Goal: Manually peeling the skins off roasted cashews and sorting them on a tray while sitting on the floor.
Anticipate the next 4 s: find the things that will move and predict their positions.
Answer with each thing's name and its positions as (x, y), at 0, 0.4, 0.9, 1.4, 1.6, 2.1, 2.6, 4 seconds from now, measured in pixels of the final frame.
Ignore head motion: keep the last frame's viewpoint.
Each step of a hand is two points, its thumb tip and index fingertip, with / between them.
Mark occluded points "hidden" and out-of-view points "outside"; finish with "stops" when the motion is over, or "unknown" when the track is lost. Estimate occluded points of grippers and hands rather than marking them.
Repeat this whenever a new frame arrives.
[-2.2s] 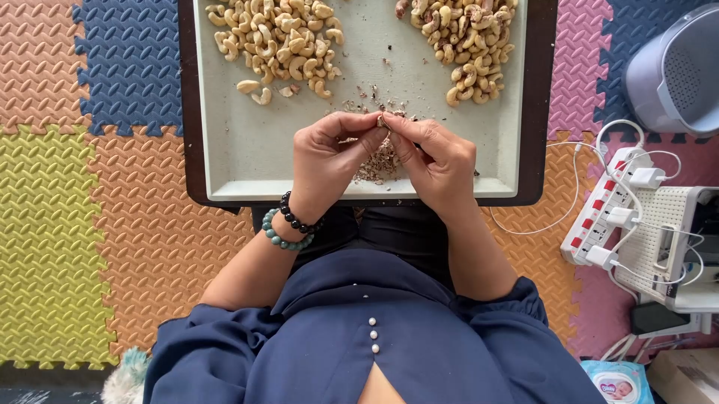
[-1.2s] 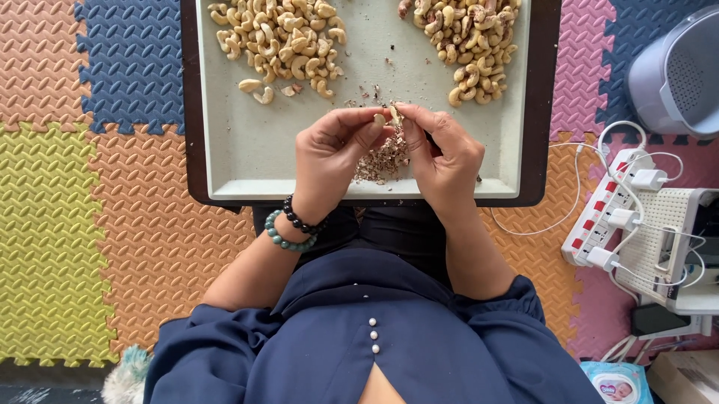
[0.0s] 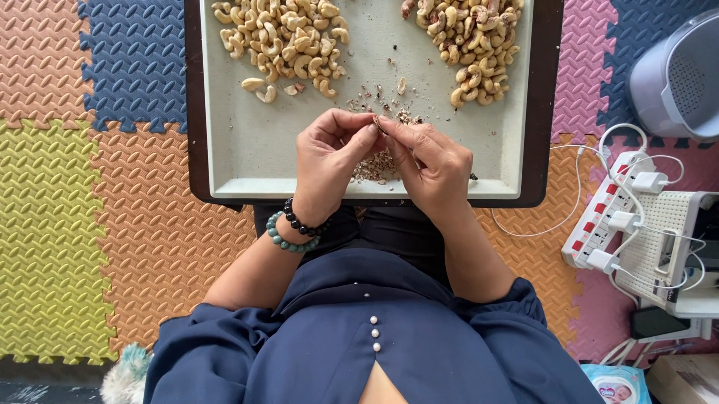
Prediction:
cashew with bits of skin: (375, 121) (378, 124) (381, 126) (389, 129) (389, 131) (389, 126) (379, 125) (380, 134)
left hand: (372, 127)/(371, 119) (377, 130)/(374, 122) (381, 135)/(376, 122) (385, 136)/(384, 125) (380, 136)/(382, 124) (389, 139)/(384, 123) (380, 138)/(377, 114) (382, 143)/(379, 123)

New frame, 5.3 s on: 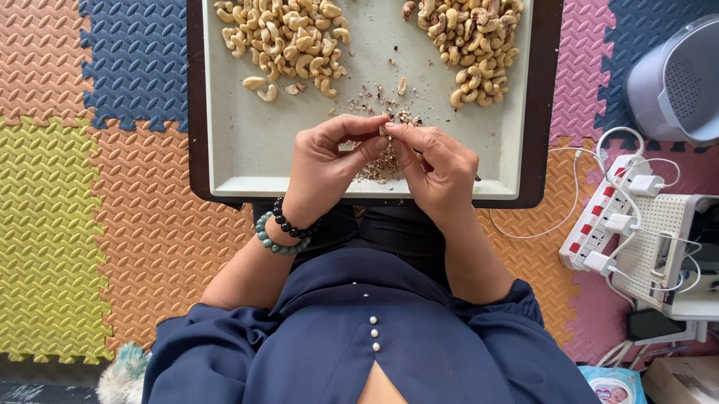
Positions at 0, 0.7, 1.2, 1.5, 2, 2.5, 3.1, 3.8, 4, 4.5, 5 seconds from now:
right hand: (393, 137)/(387, 126) (402, 132)/(399, 117) (390, 136)/(385, 118) (391, 135)/(384, 122) (402, 128)/(398, 121) (394, 133)/(386, 121) stops

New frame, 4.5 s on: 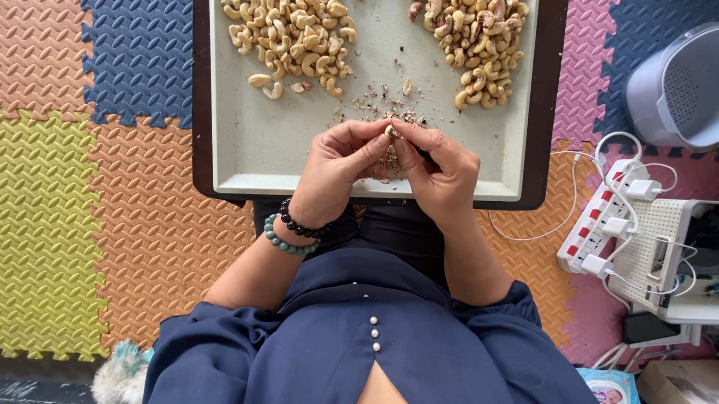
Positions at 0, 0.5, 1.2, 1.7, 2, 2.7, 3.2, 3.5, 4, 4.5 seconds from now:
small black-handled peeling knife: (429, 156) (432, 155) (429, 153) (430, 151) (425, 157) (423, 157) (434, 155) (443, 154) (479, 140) (453, 148)
cashew with bits of skin: (390, 130) (390, 131) (386, 128) (386, 129) (377, 127) (379, 130) (383, 131) (380, 124) (351, 58) (351, 58)
broken cashew piece: (407, 85) (407, 85) (407, 85) (407, 85) (407, 85) (407, 85) (407, 85) (407, 85) (411, 98) (415, 111)
left hand: (386, 138)/(389, 128) (389, 139)/(388, 126) (383, 135)/(383, 120) (384, 136)/(385, 113) (371, 124)/(382, 117) (376, 133)/(380, 121) (380, 132)/(386, 125) (379, 126)/(386, 118) (403, 83)/(415, 74) (406, 114)/(409, 108)
right hand: (394, 137)/(393, 121) (400, 130)/(395, 120) (397, 135)/(392, 121) (401, 133)/(395, 121) (392, 142)/(389, 132) (391, 143)/(385, 130) (396, 137)/(388, 127) (416, 134)/(406, 122) (453, 122)/(461, 101) (423, 129)/(424, 113)

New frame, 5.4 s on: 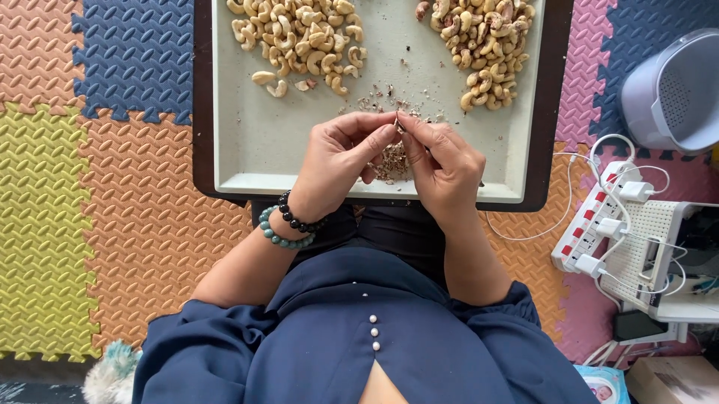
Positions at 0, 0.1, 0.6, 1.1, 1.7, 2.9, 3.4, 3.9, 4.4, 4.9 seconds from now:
left hand: (391, 129)/(394, 115) (390, 129)/(392, 115) (394, 136)/(394, 120) (383, 123)/(388, 105) (385, 126)/(387, 114) (387, 132)/(386, 118) (390, 140)/(387, 126) stops

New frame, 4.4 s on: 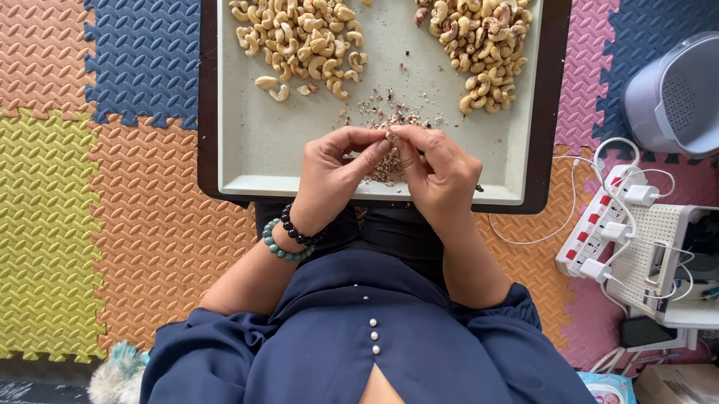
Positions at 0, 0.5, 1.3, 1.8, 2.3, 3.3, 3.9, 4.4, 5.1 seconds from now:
small black-handled peeling knife: (430, 162) (436, 162) (427, 157) (435, 160) (441, 160) (485, 159) (486, 158) (436, 145) (439, 150)
whole cashew with brown skin: hidden hidden hidden hidden hidden hidden hidden (388, 103) (397, 118)
left hand: (388, 147)/(386, 137) (385, 144)/(382, 135) (383, 141)/(385, 124) (386, 143)/(377, 99) (386, 144)/(371, 95) (415, 48)/(425, 52) (440, 81)/(457, 59) (384, 109)/(383, 95) (400, 131)/(400, 104)
right hand: (398, 137)/(392, 129) (396, 139)/(387, 127) (396, 137)/(390, 129) (402, 140)/(398, 129) (411, 133)/(404, 128) (461, 141)/(460, 125) (462, 139)/(459, 125) (408, 125)/(402, 110) (405, 131)/(406, 107)

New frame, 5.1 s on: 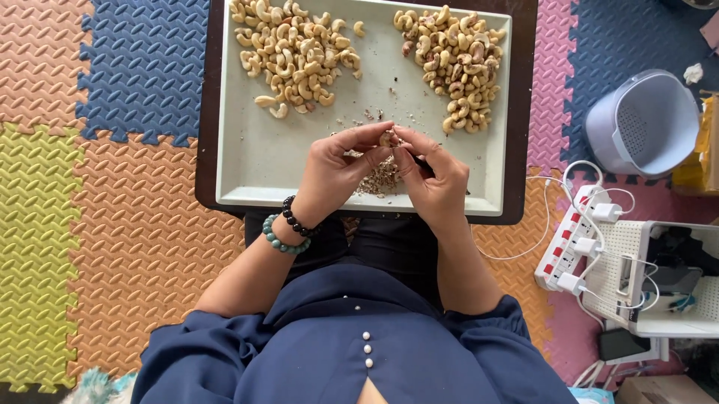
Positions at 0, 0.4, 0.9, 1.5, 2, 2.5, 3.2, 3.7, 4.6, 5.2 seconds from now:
left hand: (390, 151)/(389, 127) (388, 150)/(385, 130) (386, 153)/(380, 136) (389, 153)/(386, 134) (391, 157)/(388, 136) (392, 163)/(389, 145) (394, 159)/(391, 143) (379, 142)/(380, 130) stops
right hand: (395, 151)/(395, 129) (394, 150)/(394, 132) (392, 148)/(385, 134) (397, 150)/(391, 133) (406, 146)/(401, 136) (399, 150)/(395, 140) (401, 144)/(397, 137) (396, 153)/(393, 145) (392, 155)/(390, 141) (403, 149)/(397, 136)

